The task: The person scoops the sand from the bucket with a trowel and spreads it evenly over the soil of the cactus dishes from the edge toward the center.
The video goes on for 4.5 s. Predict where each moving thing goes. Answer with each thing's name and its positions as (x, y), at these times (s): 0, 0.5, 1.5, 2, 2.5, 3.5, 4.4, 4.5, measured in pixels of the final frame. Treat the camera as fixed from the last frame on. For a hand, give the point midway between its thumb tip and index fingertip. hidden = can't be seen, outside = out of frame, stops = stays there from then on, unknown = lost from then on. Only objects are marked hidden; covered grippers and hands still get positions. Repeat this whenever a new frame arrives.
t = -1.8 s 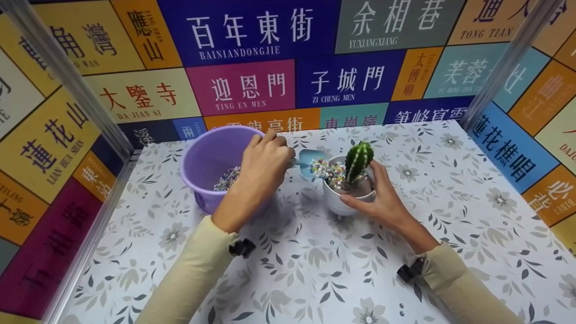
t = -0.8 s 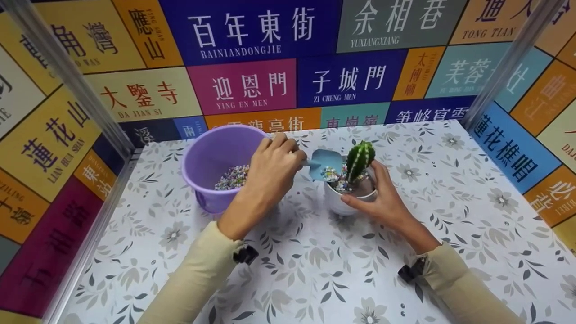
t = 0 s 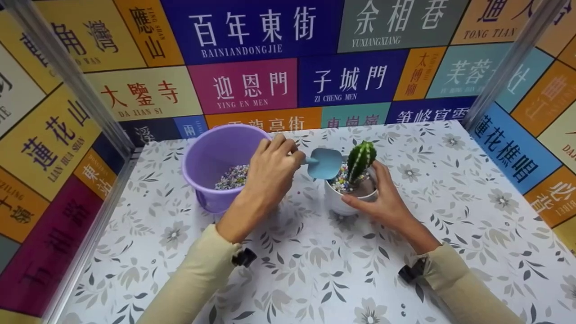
light blue trowel: (319, 163) (307, 158) (261, 151) (243, 152) (228, 153) (222, 178) (226, 182) (226, 181)
left hand: (305, 153) (292, 153) (247, 155) (231, 156) (215, 156) (216, 165) stops
right hand: (360, 173) (361, 173) (366, 150) (299, 168) (281, 155) (273, 150) stops

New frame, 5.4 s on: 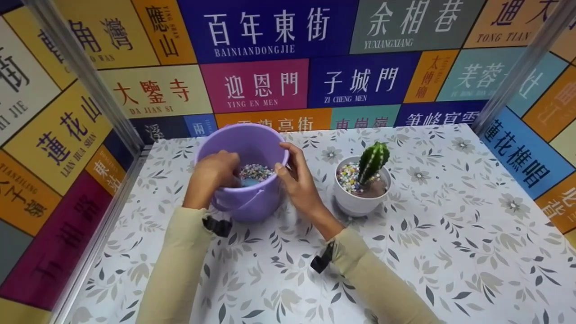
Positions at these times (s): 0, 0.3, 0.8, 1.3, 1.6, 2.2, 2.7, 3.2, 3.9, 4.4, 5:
light blue trowel: (247, 182) (248, 182) (247, 177) (249, 175) (249, 172) (250, 168) (249, 166) (249, 161) (252, 155) (258, 156) (281, 162)
left hand: (245, 180) (246, 178) (247, 171) (250, 169) (247, 167) (243, 165) (239, 165) (238, 162) (240, 157) (245, 158) (267, 165)
right hand: (285, 150) (285, 151) (284, 151) (285, 151) (285, 151) (285, 151) (286, 150) (293, 152) (306, 170) (322, 188) (364, 195)

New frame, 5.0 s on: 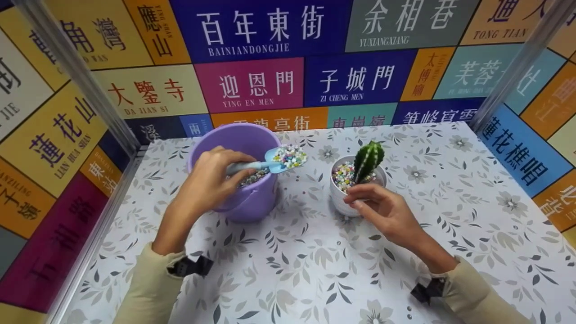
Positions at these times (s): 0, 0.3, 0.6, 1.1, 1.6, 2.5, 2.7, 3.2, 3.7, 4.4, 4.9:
light blue trowel: (275, 162) (287, 164) (298, 166) (310, 172) (315, 177) stops
left hand: (261, 165) (273, 167) (285, 166) (300, 170) (304, 172) (310, 179) (310, 178) (308, 175) stops
right hand: (359, 195) (378, 189) (390, 172) (375, 167) (374, 178) (372, 178) (371, 178) (372, 178) (370, 178) stops

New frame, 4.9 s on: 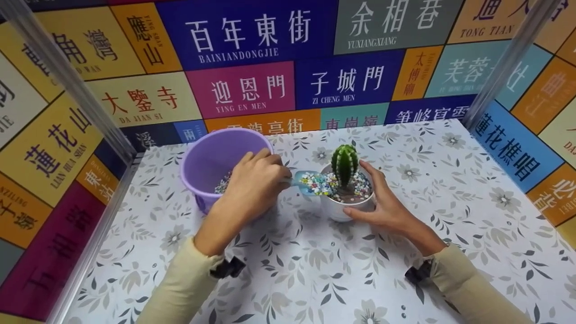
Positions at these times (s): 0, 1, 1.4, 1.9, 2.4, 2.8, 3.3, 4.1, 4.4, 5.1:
light blue trowel: (306, 183) (307, 181) (307, 182) (307, 181) (306, 181) (300, 176) (303, 176) (308, 176) (306, 173) (308, 167)
left hand: (296, 178) (296, 176) (296, 174) (298, 176) (296, 174) (289, 168) (291, 167) (290, 165) (288, 163) (295, 160)

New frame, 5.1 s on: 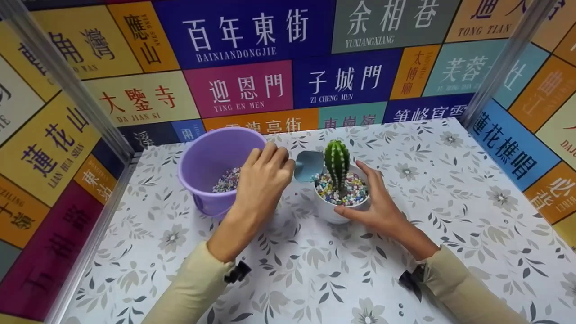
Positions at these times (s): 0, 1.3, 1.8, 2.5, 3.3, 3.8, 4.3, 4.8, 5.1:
light blue trowel: (306, 166) (298, 164) (280, 160) (233, 161) (226, 172) (222, 183) (222, 188) (227, 188) (233, 185)
left hand: (293, 159) (279, 160) (265, 163) (222, 165) (217, 169) (213, 176) (215, 180) (226, 184) (231, 181)
right hand: (352, 180) (352, 181) (353, 179) (323, 195) (268, 167) (266, 155) stops

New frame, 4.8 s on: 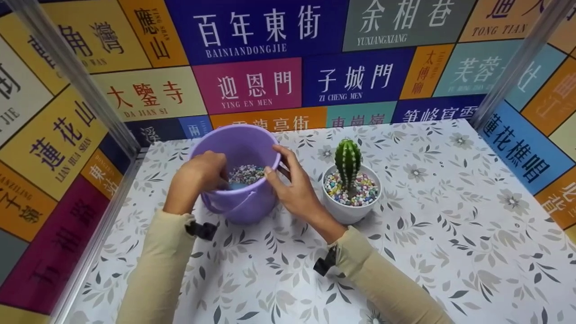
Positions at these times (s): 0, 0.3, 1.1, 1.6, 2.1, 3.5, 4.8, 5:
light blue trowel: (235, 185) (241, 182) (246, 166) (243, 161) (245, 163) (273, 168) (320, 193) (322, 196)
left hand: (234, 181) (239, 179) (236, 164) (230, 163) (232, 165) (260, 172) (308, 194) (311, 196)
right hand: (275, 154) (276, 154) (276, 154) (277, 153) (285, 165) (374, 168) (355, 185) (356, 185)

